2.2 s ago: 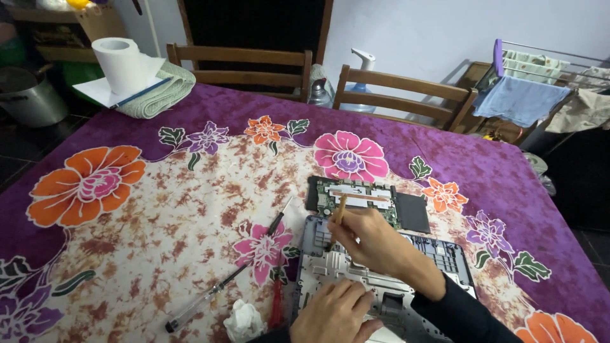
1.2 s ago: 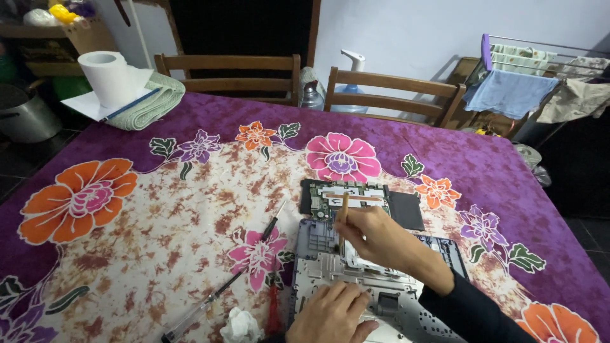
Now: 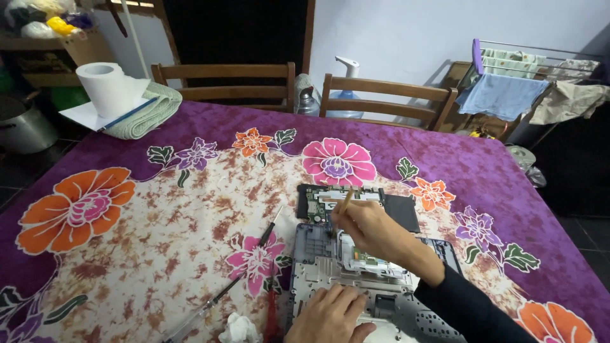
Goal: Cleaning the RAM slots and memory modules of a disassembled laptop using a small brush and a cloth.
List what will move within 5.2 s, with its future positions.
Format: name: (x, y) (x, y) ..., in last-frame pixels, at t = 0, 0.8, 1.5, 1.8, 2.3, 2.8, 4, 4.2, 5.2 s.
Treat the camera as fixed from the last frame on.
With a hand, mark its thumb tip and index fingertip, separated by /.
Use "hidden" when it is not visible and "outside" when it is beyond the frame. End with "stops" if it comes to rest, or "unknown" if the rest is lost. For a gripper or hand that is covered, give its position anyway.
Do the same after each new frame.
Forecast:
small wooden-handled brush: (341, 212) (344, 203) (343, 207) (339, 213) (337, 211) (340, 211) (335, 203) (333, 207) (319, 210)
right hand: (334, 218)/(337, 228) (341, 207)/(345, 214) (337, 211)/(344, 222) (332, 217)/(337, 224) (330, 215)/(336, 226) (331, 218)/(336, 229) (326, 209)/(328, 221) (322, 212)/(326, 227) (311, 219)/(313, 225)

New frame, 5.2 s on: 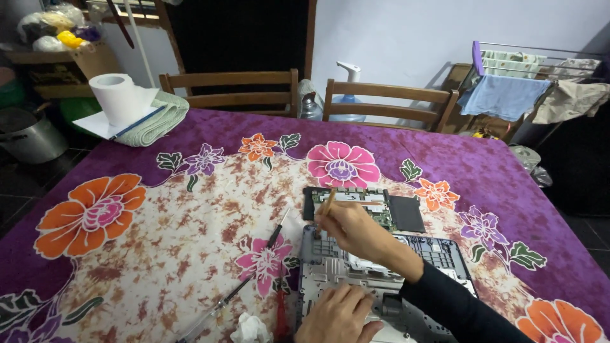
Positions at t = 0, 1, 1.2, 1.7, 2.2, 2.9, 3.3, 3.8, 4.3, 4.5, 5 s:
small wooden-handled brush: (325, 211) (336, 213) (329, 216) (328, 218) (332, 215) (337, 214) (337, 216) (333, 218) (325, 224) (326, 221) (333, 223)
right hand: (318, 220)/(320, 226) (327, 222)/(326, 230) (322, 225)/(326, 232) (320, 226)/(320, 231) (324, 224)/(327, 232) (331, 221)/(339, 230) (329, 224)/(332, 231) (326, 225)/(332, 234) (319, 230)/(318, 236) (320, 233)/(320, 238) (326, 231)/(334, 242)

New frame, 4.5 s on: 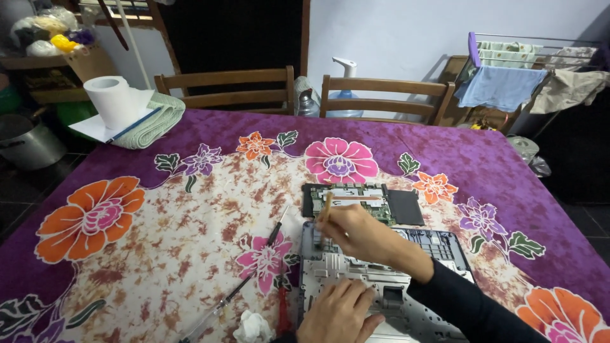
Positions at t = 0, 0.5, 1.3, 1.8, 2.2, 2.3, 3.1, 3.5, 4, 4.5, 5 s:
small wooden-handled brush: (324, 217) (331, 218) (334, 220) (340, 217) (339, 217) (341, 214) (347, 216) (349, 221) (350, 222) (353, 232) (354, 238)
left hand: (383, 319)/(373, 293) (382, 319)/(374, 292) (383, 318)/(374, 292) (384, 318)/(374, 293) (384, 318)/(374, 291) (385, 318)/(375, 292) (385, 318)/(374, 292) (384, 318)/(374, 292) (383, 319)/(374, 293) (388, 327)/(365, 306) outside/(369, 304)
right hand: (319, 229)/(319, 234) (325, 226)/(333, 238) (327, 227)/(331, 234) (333, 226)/(343, 237) (332, 224)/(337, 231) (334, 219)/(337, 228) (342, 220)/(344, 229) (342, 228)/(352, 242) (342, 232)/(348, 241) (346, 237)/(355, 243) (347, 246)/(351, 255)

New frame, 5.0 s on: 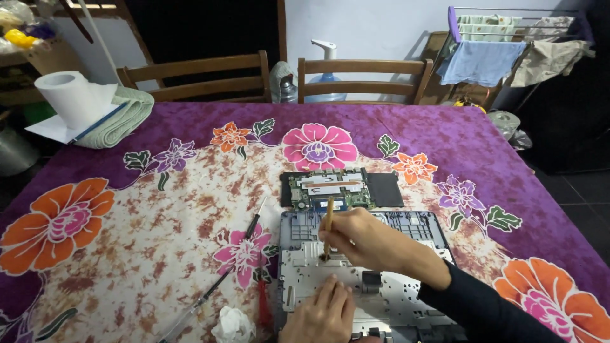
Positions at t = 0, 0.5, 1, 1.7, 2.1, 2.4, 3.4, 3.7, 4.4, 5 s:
small wooden-handled brush: (328, 226) (327, 225) (325, 223) (318, 233) (312, 226) (301, 233) (284, 245) (288, 239) (288, 250) (301, 242)
left hand: (382, 341)/(349, 290) (385, 341)/(349, 292) (380, 332)/(349, 293) (344, 295)/(348, 291) (378, 330)/(349, 290) (352, 301)/(347, 293) (383, 342)/(350, 295) (381, 341)/(349, 294) (380, 339)/(348, 304) (379, 341)/(347, 306)
right hand: (320, 235)/(326, 243) (318, 234)/(325, 243) (320, 231)/(318, 234) (309, 241)/(313, 250) (305, 237)/(306, 242) (295, 242)/(299, 245) (279, 251)/(293, 255) (278, 250)/(289, 254) (277, 261)/(284, 265) (291, 251)/(313, 255)

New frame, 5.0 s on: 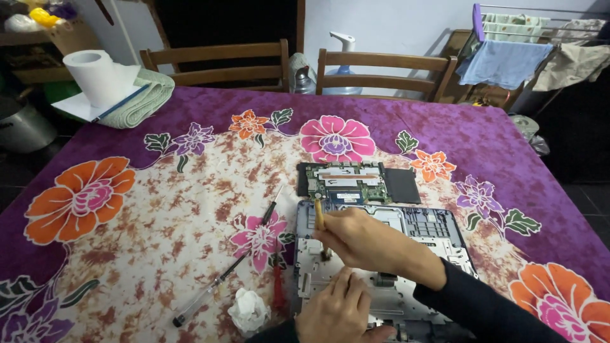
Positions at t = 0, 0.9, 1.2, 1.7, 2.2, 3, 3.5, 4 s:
small wooden-handled brush: (322, 229) (354, 234) (369, 236) (383, 245) (404, 245) (348, 261) (329, 261) (310, 271)
left hand: (395, 330)/(362, 295) (392, 321)/(363, 282) (390, 319)/(373, 290) (387, 324)/(362, 294) (388, 328)/(371, 295) (388, 321)/(369, 304) (403, 336)/(370, 311) (379, 324)/(371, 313)
right hand: (312, 236)/(333, 242) (348, 241)/(368, 249) (359, 242)/(377, 250) (379, 251)/(380, 257) (397, 253)/(405, 261) (341, 272)/(339, 275) (321, 273)/(333, 279) (298, 282)/(301, 285)

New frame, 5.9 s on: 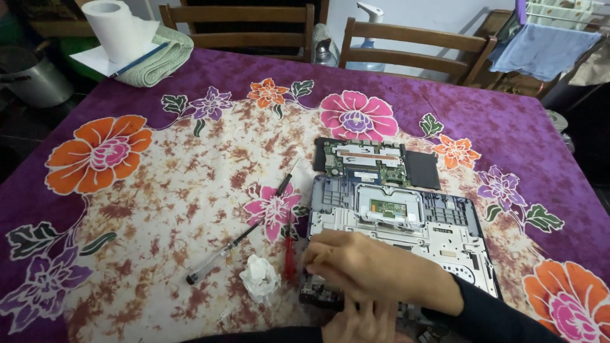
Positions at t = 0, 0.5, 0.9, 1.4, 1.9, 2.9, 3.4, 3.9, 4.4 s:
small wooden-handled brush: (317, 261) (320, 264) (324, 269) (336, 254) (348, 260) (354, 258) (358, 264) (366, 256) (368, 254)
right hand: (307, 275)/(308, 277) (313, 272)/(312, 278) (318, 275)/(314, 281) (330, 261)/(336, 271) (337, 275)/(338, 283) (346, 265)/(361, 270) (351, 270)/(355, 273) (359, 266)/(352, 272) (359, 260)/(360, 266)

